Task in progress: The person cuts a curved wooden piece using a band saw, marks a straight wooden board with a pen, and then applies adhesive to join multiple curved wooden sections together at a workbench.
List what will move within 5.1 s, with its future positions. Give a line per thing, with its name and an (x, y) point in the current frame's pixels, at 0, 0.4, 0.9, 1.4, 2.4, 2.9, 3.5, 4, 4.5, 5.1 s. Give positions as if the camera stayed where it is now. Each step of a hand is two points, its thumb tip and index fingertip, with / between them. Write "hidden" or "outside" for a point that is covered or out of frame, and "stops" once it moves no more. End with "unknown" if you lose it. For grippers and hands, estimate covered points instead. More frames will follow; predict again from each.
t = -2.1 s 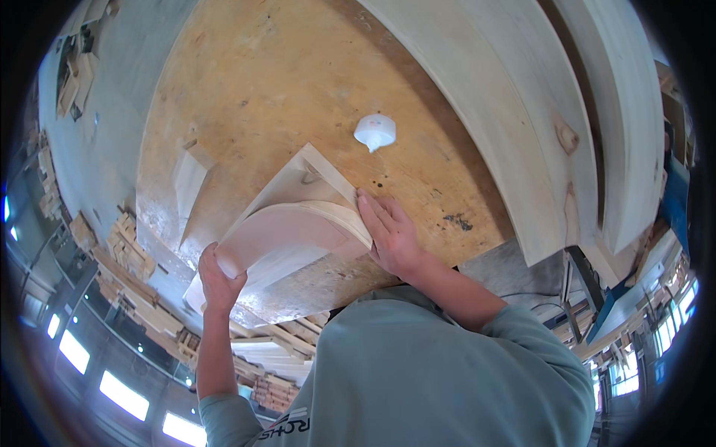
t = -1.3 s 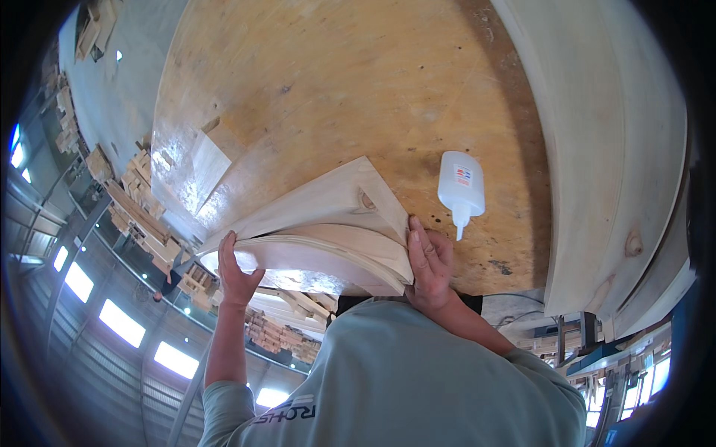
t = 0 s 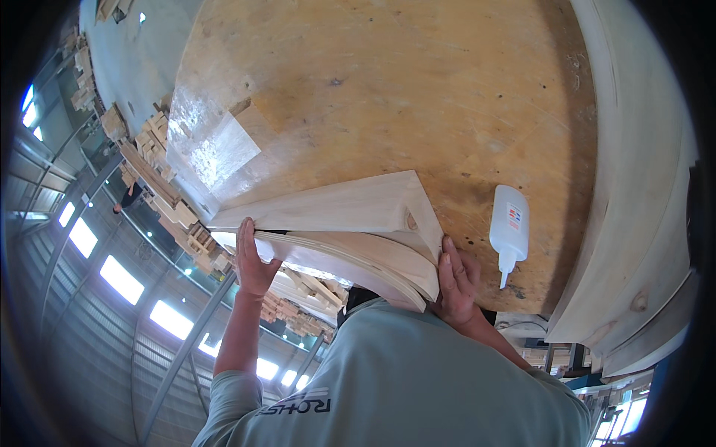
curved plywood template: (333, 264) (333, 263) (329, 259) (318, 246) (328, 241) (336, 242) (340, 214) (332, 202) (343, 213) (344, 215)
left hand: (273, 253)/(250, 220) (277, 251)/(250, 220) (282, 251)/(255, 222) (278, 245)/(240, 219) (260, 249)/(238, 224) (260, 248)/(237, 219) (259, 231)/(239, 205) (260, 232)/(237, 205) (258, 238)/(235, 211) (258, 238)/(235, 211)
right hand: (434, 269)/(443, 250) (440, 268)/(443, 252) (438, 277)/(440, 252) (439, 273)/(430, 247) (442, 272)/(439, 247) (432, 273)/(437, 249) (440, 268)/(446, 249) (438, 255)/(446, 243) (429, 266)/(441, 251) (430, 267)/(440, 249)

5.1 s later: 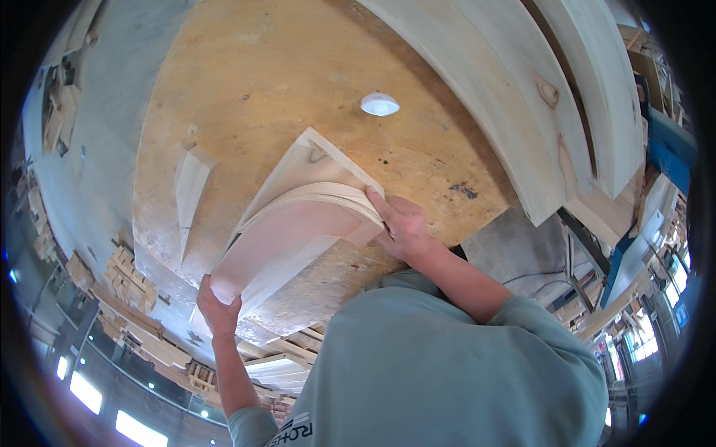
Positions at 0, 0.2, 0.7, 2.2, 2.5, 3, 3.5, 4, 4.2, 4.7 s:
curved plywood template: (293, 225) (292, 226) (283, 231) (306, 238) (302, 248) (305, 241) (300, 239) (290, 242) (292, 247) (290, 256)
left hand: (236, 298)/(206, 275) (238, 298)/(208, 275) (229, 260)/(222, 246) (230, 244)/(235, 236) (229, 244)/(230, 237) (225, 246)/(230, 238) (231, 245)/(235, 237) (238, 245)/(238, 237) (239, 247)/(238, 238) (264, 295)/(216, 254)
right hand: (380, 221)/(369, 187) (380, 221)/(369, 188) (379, 221)/(373, 187) (387, 227)/(379, 196) (391, 217)/(382, 220) (381, 220)/(380, 237) (388, 218)/(381, 231) (395, 211)/(377, 224) (394, 211)/(372, 223) (397, 210)/(373, 219)

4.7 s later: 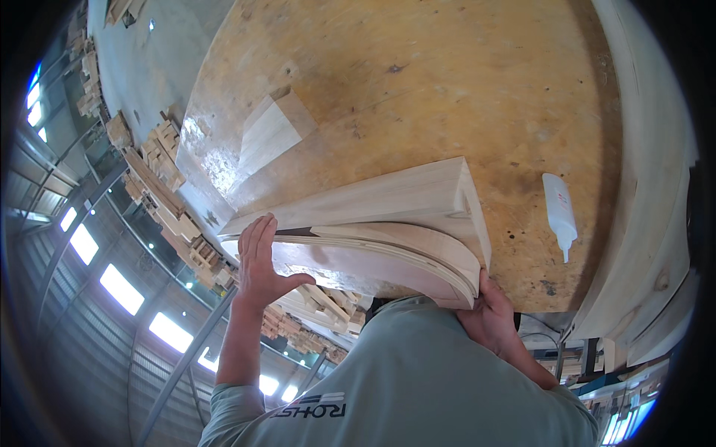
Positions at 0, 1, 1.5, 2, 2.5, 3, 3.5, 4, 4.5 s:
left hand: (312, 276)/(275, 219) (297, 256)/(276, 218) (283, 260)/(247, 226) (270, 259)/(251, 229) stops

